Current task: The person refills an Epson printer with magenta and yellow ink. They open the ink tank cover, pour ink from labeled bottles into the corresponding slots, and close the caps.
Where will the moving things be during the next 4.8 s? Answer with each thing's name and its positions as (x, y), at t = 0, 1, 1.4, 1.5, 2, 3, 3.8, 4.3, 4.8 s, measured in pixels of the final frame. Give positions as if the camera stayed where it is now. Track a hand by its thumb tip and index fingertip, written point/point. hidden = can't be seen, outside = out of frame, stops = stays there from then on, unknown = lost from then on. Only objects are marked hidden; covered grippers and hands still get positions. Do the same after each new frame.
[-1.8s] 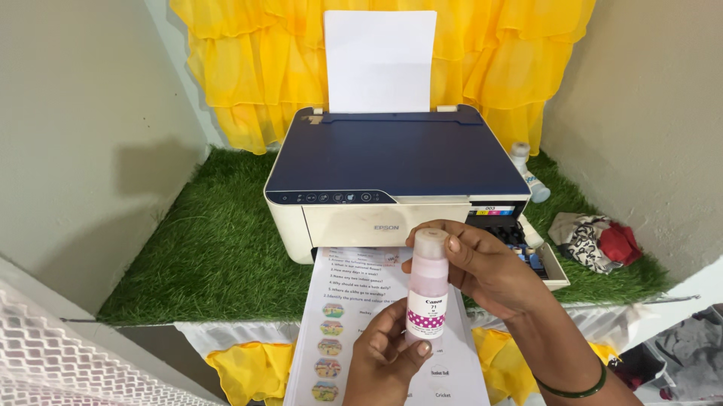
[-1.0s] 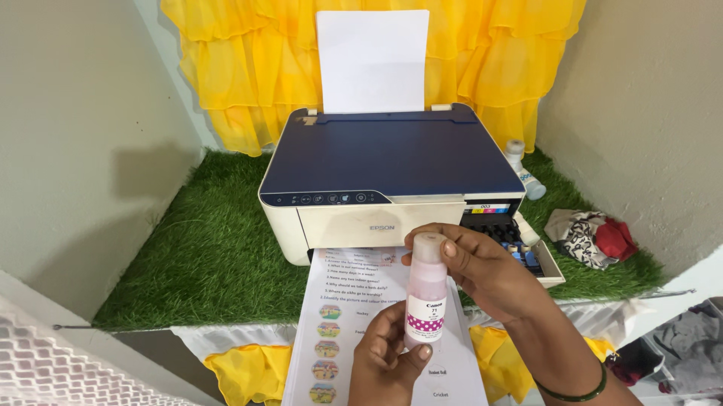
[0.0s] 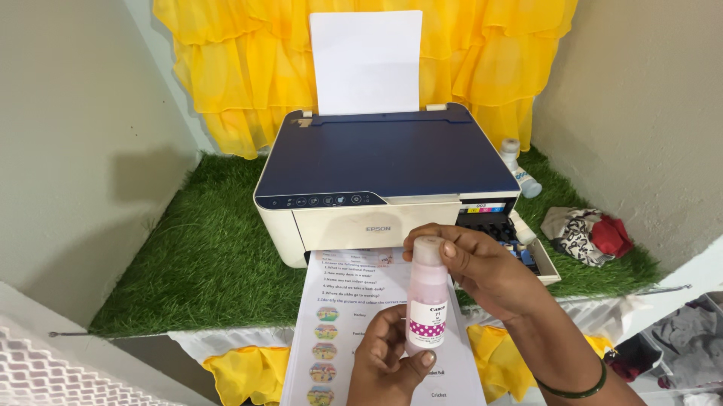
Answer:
magenta-label ink bottle: (427, 294) (424, 295) (427, 297) (428, 297) (428, 297) (433, 304) (435, 305) (435, 307) (432, 287)
left hand: (433, 354)/(417, 312) (430, 353)/(414, 313) (432, 358)/(418, 315) (432, 359)/(419, 315) (431, 358)/(419, 315) (444, 362)/(425, 322) (444, 366)/(428, 326) (442, 366)/(421, 321) (444, 349)/(422, 297)
right hand: (444, 244)/(413, 242) (443, 243)/(414, 242) (441, 252)/(423, 245) (439, 251)/(422, 245) (442, 245)/(413, 245) (441, 254)/(417, 251) (443, 256)/(419, 254) (446, 258)/(416, 250) (454, 322)/(428, 274)

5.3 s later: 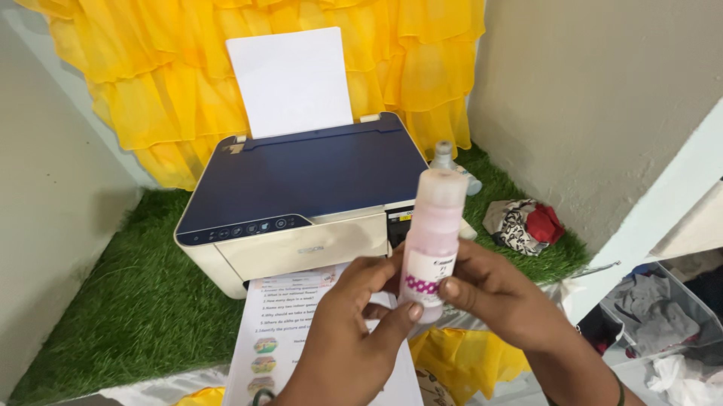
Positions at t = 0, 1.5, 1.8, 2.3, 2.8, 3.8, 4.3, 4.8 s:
magenta-label ink bottle: (432, 246) (494, 178) (487, 171) (481, 173) (481, 173) (476, 182) stops
yellow-label ink bottle: (465, 230) (465, 230) (465, 230) (465, 230) (465, 230) hidden hidden (502, 229)
left hand: (418, 311)/(412, 254) (496, 190)/(483, 161) (491, 188)/(490, 150) (479, 191)/(479, 161) (477, 195)/(476, 168) (479, 221)/(479, 215) (477, 234)/(475, 228) (482, 232)/(482, 229)
right hand: (443, 285)/(412, 256) (489, 210)/(496, 191) (475, 202)/(485, 187) (469, 203)/(482, 183) (472, 201)/(485, 177) (480, 231)/(489, 212) (473, 243)/(486, 220) (492, 236)/(501, 213)

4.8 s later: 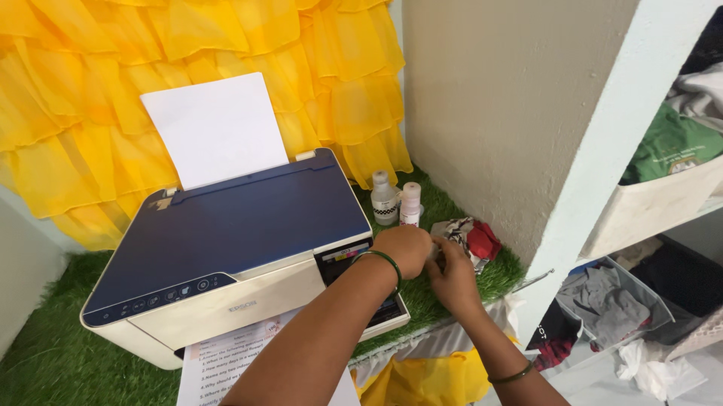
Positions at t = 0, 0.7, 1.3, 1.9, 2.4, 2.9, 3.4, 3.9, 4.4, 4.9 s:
yellow-label ink bottle: (435, 253) (444, 243) (440, 249) (377, 288) (290, 369) (285, 405) outside outside outside outside
left hand: (413, 260)/(415, 256) (423, 261)/(420, 252) (424, 276)/(438, 248) (365, 334)/(358, 262) outside/(270, 335) outside/(253, 378) outside/(227, 373) outside/(230, 363) outside/(229, 375) outside/(230, 373)
right hand: (427, 261)/(432, 237) (449, 251)/(453, 223) (461, 248)/(461, 209) (401, 280)/(389, 237) (298, 367)/(284, 309) outside/(278, 372) outside/(275, 389) outside/(287, 396) outside/(293, 394) outside/(294, 386)

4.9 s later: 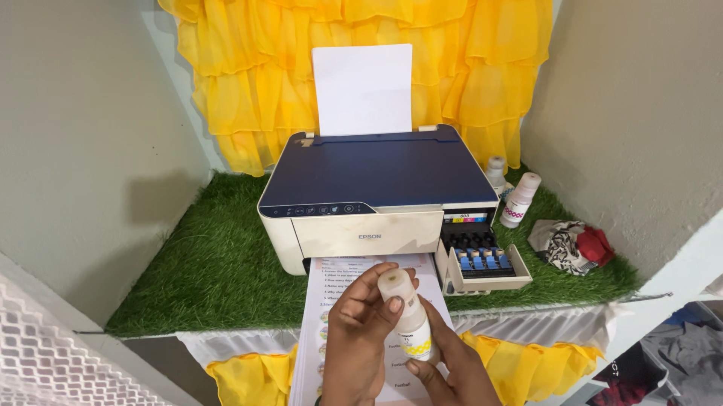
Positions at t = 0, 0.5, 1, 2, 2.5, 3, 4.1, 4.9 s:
left hand: (402, 299)/(395, 266) (393, 290)/(399, 258) (401, 296)/(394, 266) (397, 295)/(395, 266) (410, 305)/(394, 266) (428, 346)/(413, 298) stops
right hand: (410, 363)/(421, 301) (410, 361)/(419, 297) (410, 364)/(424, 304) (411, 368)/(423, 306) (411, 366)/(422, 304) (416, 359)/(432, 299) (435, 286)/(430, 242) (414, 286)/(414, 238)

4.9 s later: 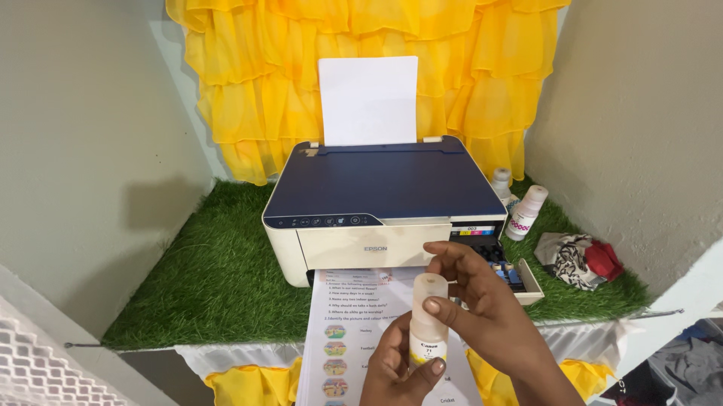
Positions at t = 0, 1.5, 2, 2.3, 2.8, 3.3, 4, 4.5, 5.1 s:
left hand: (441, 360)/(425, 315) (420, 345)/(424, 311) stops
right hand: (429, 302)/(428, 251) (431, 290)/(426, 246) (438, 283)/(429, 242) (436, 284)/(430, 244) (436, 284)/(432, 243) (436, 288)/(433, 243) (438, 288)/(434, 243) (434, 293)/(432, 245) (441, 284)/(430, 253)

